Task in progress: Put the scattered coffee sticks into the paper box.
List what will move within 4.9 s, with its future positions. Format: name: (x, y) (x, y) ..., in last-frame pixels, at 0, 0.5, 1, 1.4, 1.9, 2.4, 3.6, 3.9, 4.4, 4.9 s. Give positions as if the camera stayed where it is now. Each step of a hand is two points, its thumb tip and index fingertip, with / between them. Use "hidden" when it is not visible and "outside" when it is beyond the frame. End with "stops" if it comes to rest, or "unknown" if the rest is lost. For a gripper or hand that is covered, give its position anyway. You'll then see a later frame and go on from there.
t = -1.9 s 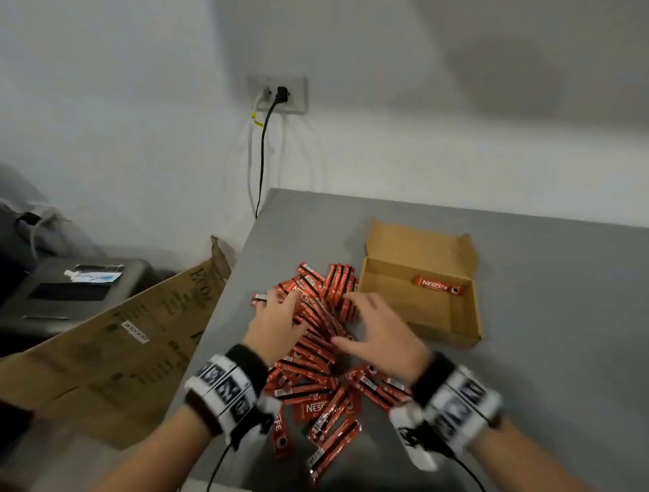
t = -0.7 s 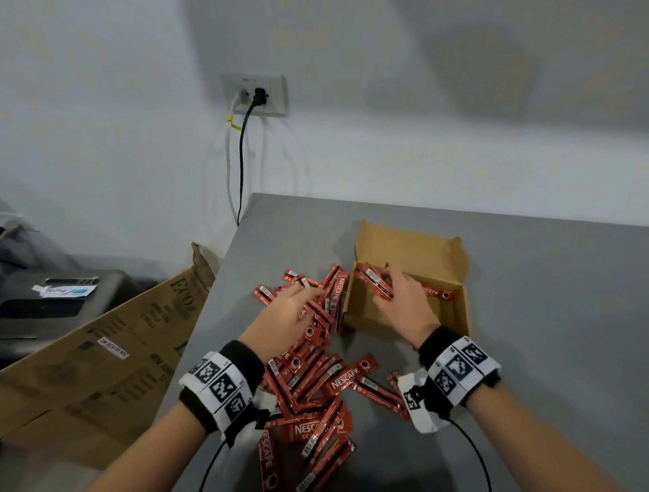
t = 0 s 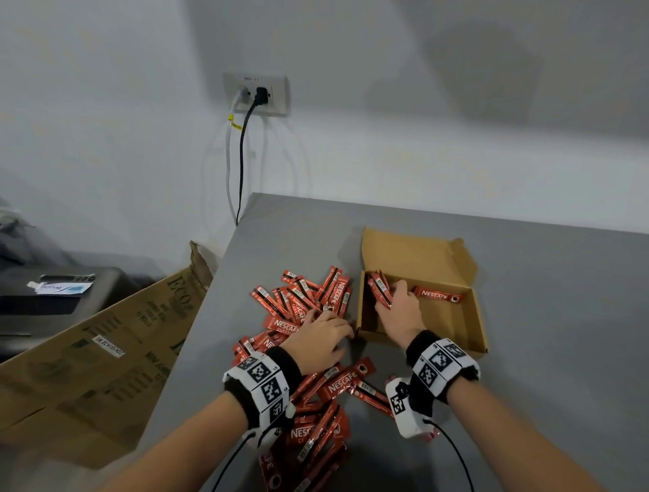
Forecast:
brown cardboard box: (422, 291) (422, 291) (424, 290) (435, 295) (418, 302) stops
pile of red coffee sticks: (304, 360) (304, 360) (304, 360) (304, 360) (315, 366) (311, 370) (308, 388) (309, 376) (308, 364) (296, 346)
small bunch of red coffee sticks: (380, 289) (377, 287) (385, 298) (390, 314) (390, 314) (390, 314) hidden hidden hidden hidden
left hand: (344, 343)/(354, 331) (349, 342)/(352, 335) (367, 315)/(365, 314) (364, 336)/(370, 305) (344, 327)/(345, 324) (330, 308)/(330, 284) (377, 298)/(390, 293) (339, 321)/(344, 318) (390, 425)/(424, 406) (393, 344)/(404, 340)
right hand: (378, 302)/(389, 294) (369, 291)/(391, 280) (375, 337)/(378, 302) (400, 335)/(388, 324) (378, 353)/(368, 345) (355, 361)/(352, 343) (386, 324)/(384, 304) (433, 309)/(425, 299) (432, 314)/(428, 313) (414, 315)/(406, 312)

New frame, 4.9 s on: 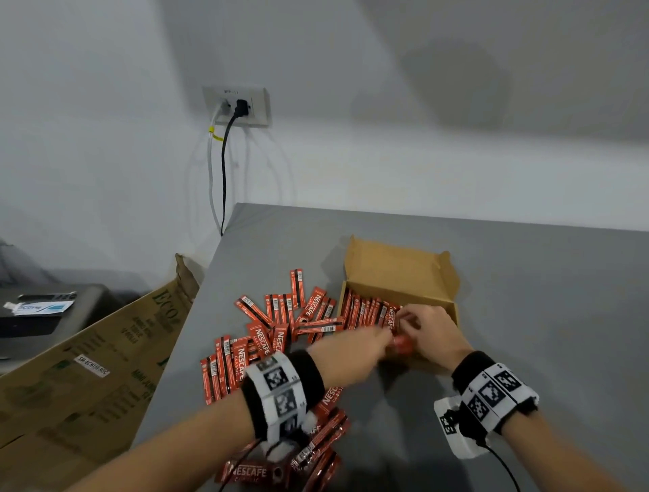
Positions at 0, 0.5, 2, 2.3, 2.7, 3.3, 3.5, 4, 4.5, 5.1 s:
pile of red coffee sticks: (284, 355) (284, 355) (299, 389) (299, 388) (299, 395) (298, 401) (297, 405) (297, 420) stops
left hand: (380, 348)/(390, 343) (328, 278)/(331, 266) (282, 326)/(291, 317) (308, 324)/(313, 299) (325, 349)/(320, 312) (315, 332)/(313, 319) (312, 332)/(311, 324) (370, 301)/(370, 295) (367, 298)/(362, 284) (338, 314)/(342, 307)
right hand: (399, 318)/(393, 316) (368, 335)/(364, 325) (360, 319)/(359, 308) (370, 328)/(366, 313) (383, 320)/(374, 305) (400, 338)/(393, 320) (397, 338)/(397, 333) (376, 329)/(376, 319) (408, 339)/(412, 341) (358, 309)/(363, 307)

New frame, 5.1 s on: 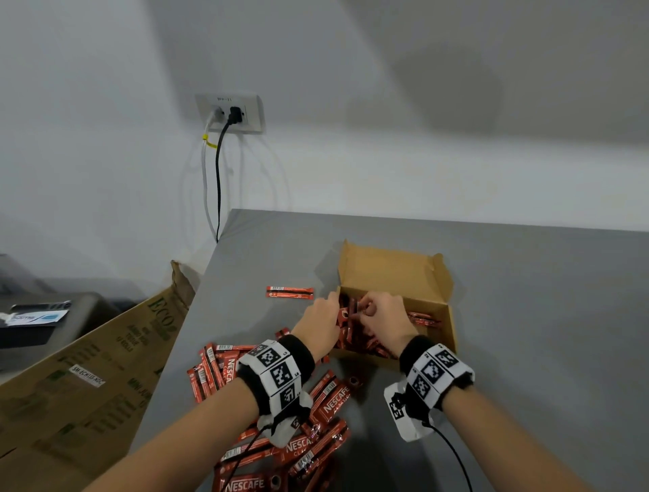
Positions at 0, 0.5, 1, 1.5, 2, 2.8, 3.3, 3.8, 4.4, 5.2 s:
pile of red coffee sticks: (294, 431) (294, 431) (294, 431) (272, 428) (260, 407) (275, 395) (285, 382) (380, 334) (373, 327) (382, 330)
red Nescafe coffee stick: (290, 292) (290, 292) (291, 300) (292, 307) hidden hidden hidden hidden hidden hidden
red Nescafe coffee stick: hidden hidden hidden hidden hidden (414, 372) (388, 409) (383, 415) (391, 308) hidden
left hand: (334, 319)/(338, 312) (348, 320)/(349, 309) (308, 287)/(318, 286) (284, 304)/(290, 304) (231, 413)/(255, 329) (292, 395)/(290, 355) (300, 335)/(298, 333) (371, 314)/(377, 310) (361, 303)/(360, 289) (230, 380)/(242, 321)
right hand: (354, 314)/(358, 312) (406, 312)/(418, 323) (393, 314)/(387, 300) (318, 475)/(277, 396) (321, 414)/(306, 392) (369, 319)/(371, 322) (360, 323)/(359, 295) (385, 413)/(373, 392) (377, 318)/(386, 287) (310, 382)/(306, 357)

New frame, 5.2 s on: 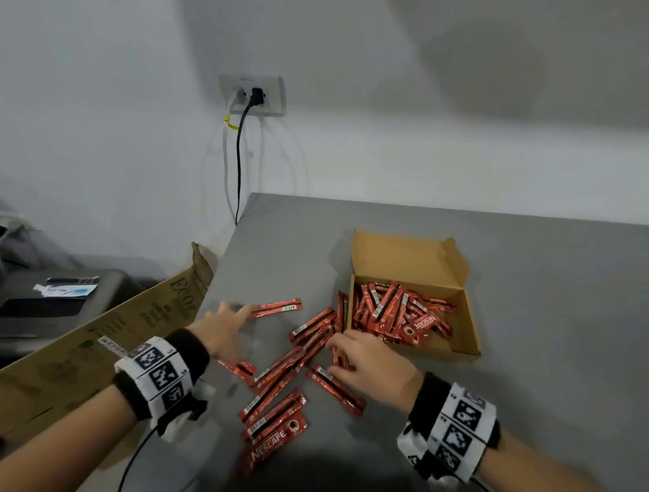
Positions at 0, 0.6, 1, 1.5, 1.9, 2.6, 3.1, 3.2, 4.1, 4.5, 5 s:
pile of red coffee sticks: (400, 312) (400, 312) (400, 312) (400, 312) (400, 312) (400, 312) (400, 312) (400, 312) (387, 314) stops
red Nescafe coffee stick: hidden hidden hidden (210, 333) (210, 333) (210, 333) (210, 333) (210, 333) (210, 333) (210, 333) (234, 331)
handful of red coffee sticks: (276, 429) (276, 429) (276, 429) (276, 429) (276, 429) (292, 421) (330, 319) (356, 291) (396, 289) hidden hidden
few red coffee sticks: hidden (272, 331) (319, 325) (302, 286) (270, 304) (276, 298) (289, 332) (293, 333) (380, 278) hidden hidden
left hand: (247, 357)/(259, 302) (257, 340)/(264, 332) (313, 341)/(308, 323) (292, 292)/(288, 290) (257, 328)/(254, 295) (261, 300)/(260, 300) (282, 347)/(288, 305) (285, 353)/(291, 305) (383, 283)/(370, 272) (388, 283)/(376, 269) (242, 329)/(235, 303)
right hand: (325, 364)/(321, 340) (327, 366)/(321, 352) (337, 358)/(335, 343) (342, 376)/(339, 357) (335, 377)/(329, 357) (301, 420)/(290, 392) (325, 329)/(324, 309) (346, 301)/(349, 284) (392, 289)/(397, 279) (394, 297)/(389, 289) (392, 298)/(387, 287)

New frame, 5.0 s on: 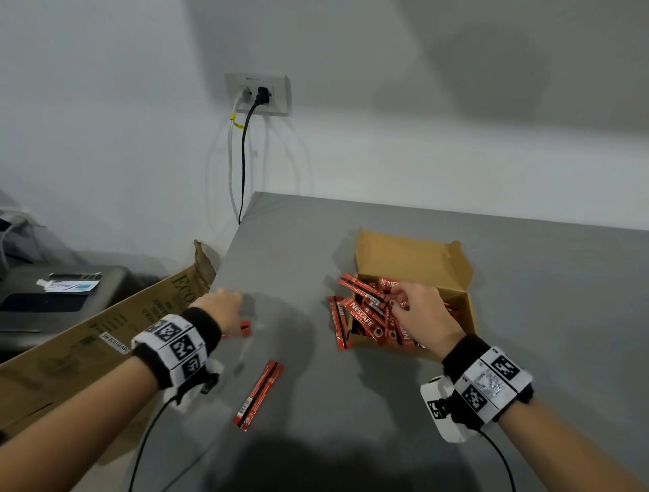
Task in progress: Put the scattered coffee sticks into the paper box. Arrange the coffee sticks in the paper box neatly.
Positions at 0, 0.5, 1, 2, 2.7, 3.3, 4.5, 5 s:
brown cardboard box: (414, 293) (414, 293) (414, 293) (414, 293) (410, 295) (348, 306) stops
pile of red coffee sticks: (387, 314) (402, 314) (402, 314) (402, 314) (402, 314) (402, 314) (331, 330) (332, 330)
red Nescafe coffee stick: (237, 329) (270, 325) (286, 336) hidden hidden hidden hidden hidden
red Nescafe coffee stick: (259, 395) (259, 395) (252, 374) hidden hidden hidden hidden hidden
red Nescafe coffee stick: (339, 323) (335, 304) (330, 312) (384, 336) hidden hidden hidden hidden
red Nescafe coffee stick: hidden hidden hidden hidden hidden hidden (320, 422) (306, 309)
left hand: (244, 327)/(237, 301) (281, 340)/(276, 319) (282, 338)/(279, 333) (362, 280)/(364, 251) (364, 280)/(355, 267) (312, 305)/(304, 294) (316, 423)/(331, 391) (316, 331)/(316, 288)
right hand: (395, 299)/(389, 288) (324, 327)/(325, 325) (318, 344)/(311, 333) (393, 346)/(391, 344) (449, 311)/(457, 300) (394, 325)/(388, 314) (323, 313)/(335, 296) (333, 303)/(336, 301)

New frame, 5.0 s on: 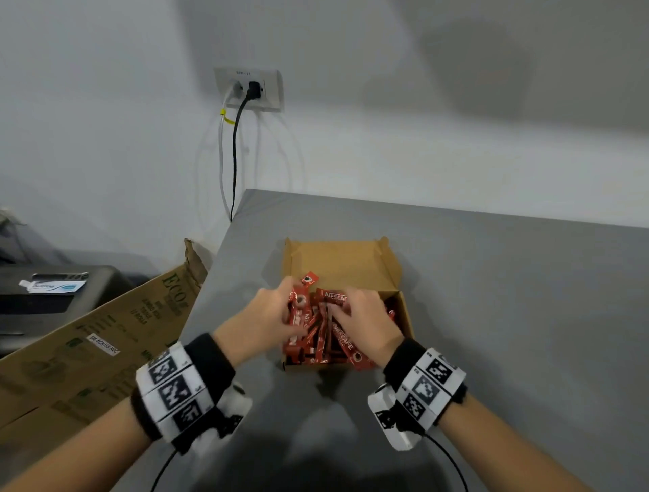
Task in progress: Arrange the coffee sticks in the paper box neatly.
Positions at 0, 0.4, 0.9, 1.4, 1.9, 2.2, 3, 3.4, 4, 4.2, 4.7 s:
pile of red coffee sticks: (327, 329) (338, 329) (336, 329) (333, 328) (342, 336) (341, 339) stops
red Nescafe coffee stick: (300, 307) (310, 319) (312, 322) hidden hidden hidden hidden hidden hidden hidden hidden
red Nescafe coffee stick: hidden hidden hidden hidden hidden hidden hidden hidden (377, 287) (379, 295) (370, 305)
left hand: (311, 330)/(310, 286) (327, 310)/(316, 276) (302, 288)/(299, 277) (310, 285)/(307, 273) (358, 359)/(355, 297) (360, 366)/(356, 309) (359, 365)/(356, 311) (359, 365)/(362, 308) (357, 365)/(363, 315) (357, 365)/(363, 316) (357, 367)/(358, 315)
right hand: (327, 301)/(330, 299) (365, 320)/(383, 315) (363, 314)/(370, 308) (346, 300)/(349, 300) (370, 323)/(363, 312) (380, 323)/(366, 320) (379, 309)/(376, 305) (376, 315)/(376, 313) (374, 293)/(385, 294) (368, 303)/(379, 302) (377, 302)/(372, 295)

